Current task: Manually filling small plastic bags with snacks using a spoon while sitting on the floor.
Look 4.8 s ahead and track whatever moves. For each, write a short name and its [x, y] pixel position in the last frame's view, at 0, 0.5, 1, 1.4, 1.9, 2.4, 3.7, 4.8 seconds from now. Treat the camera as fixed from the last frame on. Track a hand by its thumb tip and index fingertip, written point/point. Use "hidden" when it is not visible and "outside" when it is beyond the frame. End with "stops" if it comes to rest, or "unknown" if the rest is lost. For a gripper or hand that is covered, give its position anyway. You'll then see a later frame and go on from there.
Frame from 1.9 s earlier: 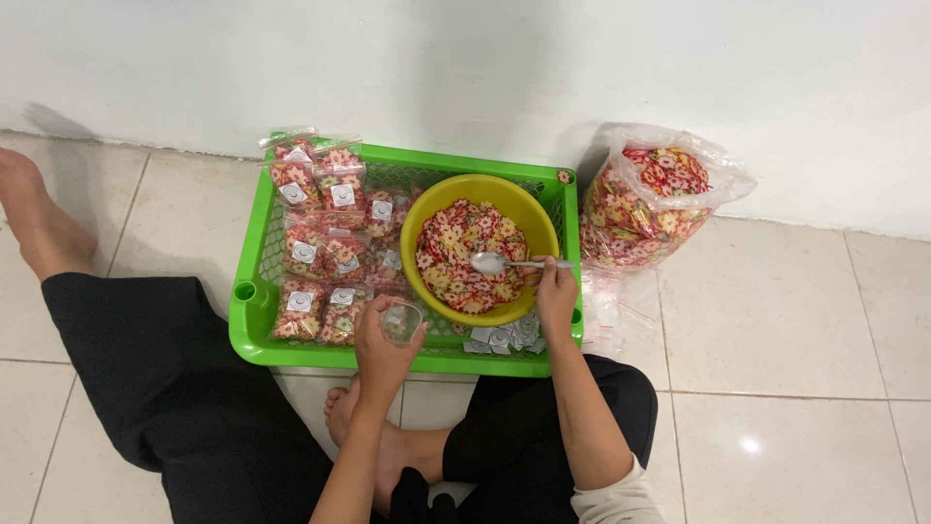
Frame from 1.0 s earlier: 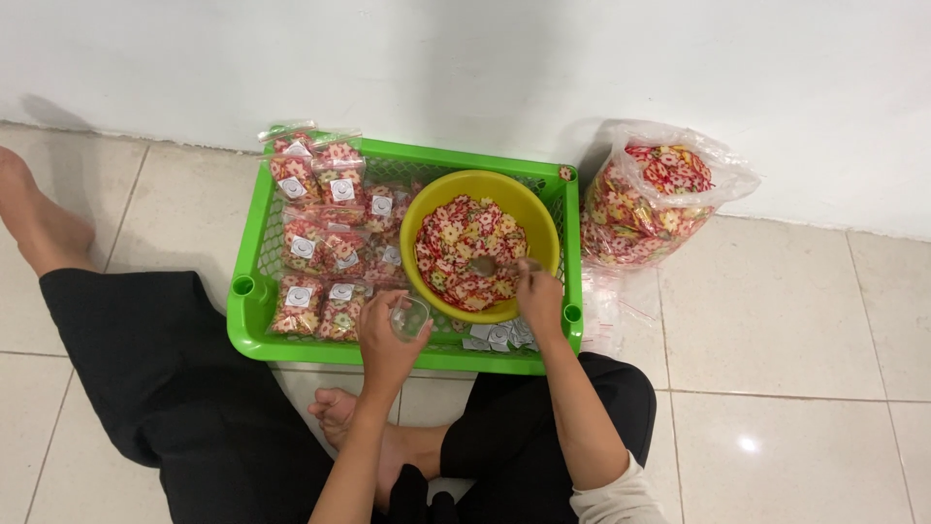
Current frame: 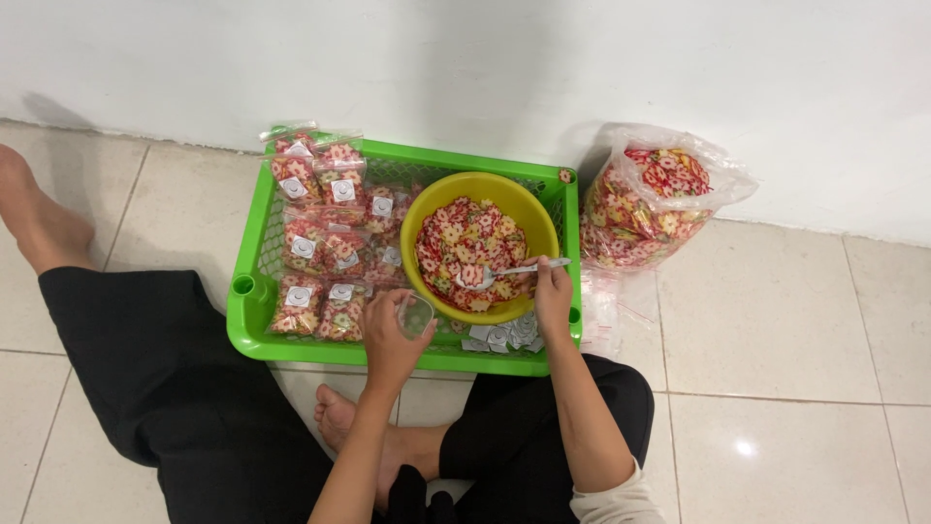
metal spoon: [509, 271] [482, 272] [501, 282] [501, 277] [503, 269] [503, 275] [500, 282] [507, 259]
right hand: [545, 257]/[526, 265] [518, 263]/[502, 268] [521, 270]/[510, 281] [531, 270]/[514, 275] [529, 269]/[520, 270] [537, 268]/[519, 271] [532, 273]/[516, 278] [520, 268]/[518, 264]

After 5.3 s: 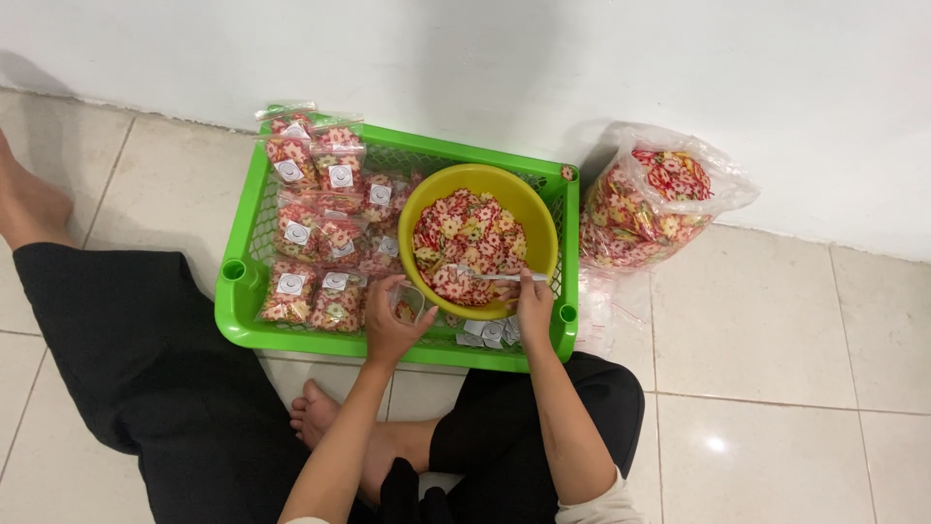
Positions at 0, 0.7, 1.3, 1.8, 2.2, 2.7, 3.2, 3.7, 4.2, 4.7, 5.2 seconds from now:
metal spoon: [493, 277] [497, 263] hidden hidden hidden hidden hidden hidden [490, 259] stops
small clear plastic bag: [407, 303] [417, 294] [468, 242] [470, 231] [465, 228] [475, 233] [478, 258] [458, 245] [453, 242] [425, 242] [421, 248]
left hand: [434, 306]/[401, 277] [441, 300]/[415, 267] [470, 259]/[465, 212] [475, 249]/[474, 207] [597, 432]/[618, 404] outside/[646, 501] [494, 293]/[498, 231] [484, 252]/[469, 220] [482, 261]/[458, 218] [457, 264]/[430, 221] [455, 267]/[425, 223]
right hand: [527, 269]/[508, 272] [524, 251]/[517, 258] [485, 239]/[487, 229] [468, 234]/[474, 251] [475, 226]/[484, 232] [480, 225]/[493, 226] [480, 258]/[481, 262] [442, 333]/[472, 263] [341, 467]/[331, 443] [497, 264]/[496, 238] [500, 265]/[501, 261]

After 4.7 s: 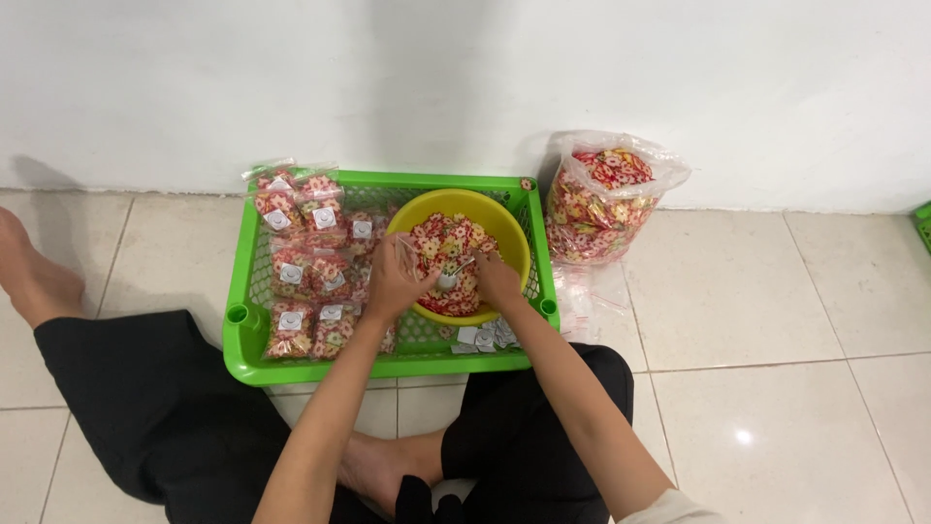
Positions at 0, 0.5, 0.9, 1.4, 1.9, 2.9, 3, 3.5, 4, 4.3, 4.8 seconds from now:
metal spoon: [463, 269] [466, 272] [465, 284] [469, 280] [484, 274] [477, 283] stops
right hand: [479, 274]/[474, 251] [482, 275]/[482, 271] [475, 294]/[481, 280] [494, 269]/[486, 273] [514, 272]/[504, 275] [510, 273]/[498, 279] [510, 273]/[498, 279] [510, 273]/[499, 279] [510, 272]/[499, 279] [516, 269]/[500, 277] [520, 270]/[501, 278]

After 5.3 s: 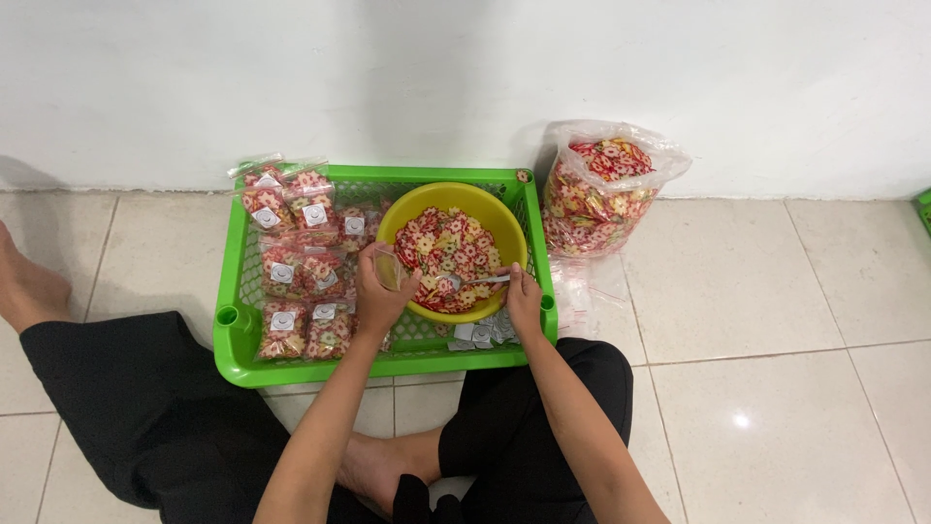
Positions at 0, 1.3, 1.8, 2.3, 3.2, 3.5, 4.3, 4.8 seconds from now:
metal spoon: [474, 282] [475, 284] [473, 277] [487, 265] [478, 240] [475, 281] [464, 288] [464, 289]
left hand: [418, 272]/[384, 243] [416, 275]/[389, 251] [418, 273]/[390, 251] [424, 270]/[392, 240] [431, 276]/[405, 251] stops
right hand: [516, 264]/[497, 273] [517, 264]/[498, 276] [514, 265]/[498, 270] [543, 253]/[522, 260] [525, 248]/[512, 246] [505, 272]/[495, 273] [511, 273]/[492, 280] [510, 274]/[491, 281]

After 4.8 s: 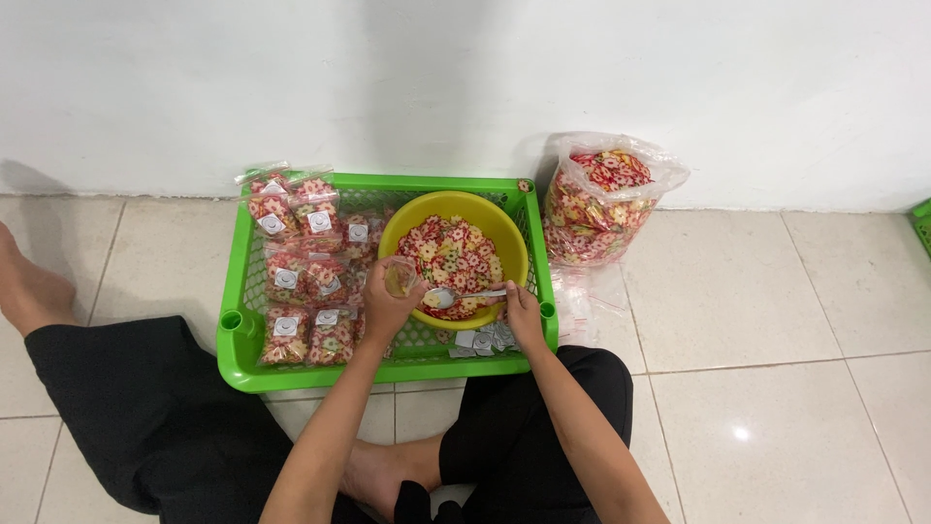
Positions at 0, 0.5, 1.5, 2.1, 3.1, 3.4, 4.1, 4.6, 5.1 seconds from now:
metal spoon: [465, 295] [465, 296] [465, 295] [465, 296] [476, 249] [480, 288] [482, 281] [474, 251] [479, 284]
small clear plastic bag: [399, 278] [399, 278] [398, 278] [400, 277] [411, 269] stops
right hand: [511, 281]/[493, 289] [511, 281]/[493, 288] [511, 281]/[494, 288] [512, 281]/[493, 288] [520, 252]/[507, 248] [505, 280]/[497, 280] [536, 275]/[514, 277] [517, 258]/[503, 252] [497, 277]/[487, 278]

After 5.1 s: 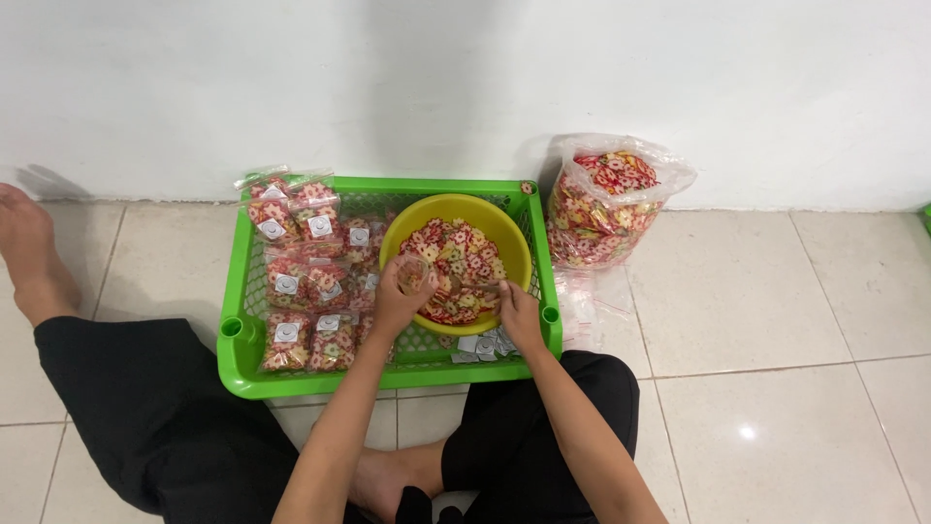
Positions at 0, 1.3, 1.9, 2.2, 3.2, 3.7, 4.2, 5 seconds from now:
metal spoon: [483, 288] [487, 288] [482, 298] [475, 306] [496, 299] [487, 296] [475, 261] [481, 288]
right hand: [501, 282]/[490, 282] [536, 280]/[516, 284] [527, 283]/[510, 289] [514, 291]/[497, 298] [525, 282]/[516, 289] [538, 286]/[517, 290] [536, 261]/[513, 260] [505, 283]/[494, 287]

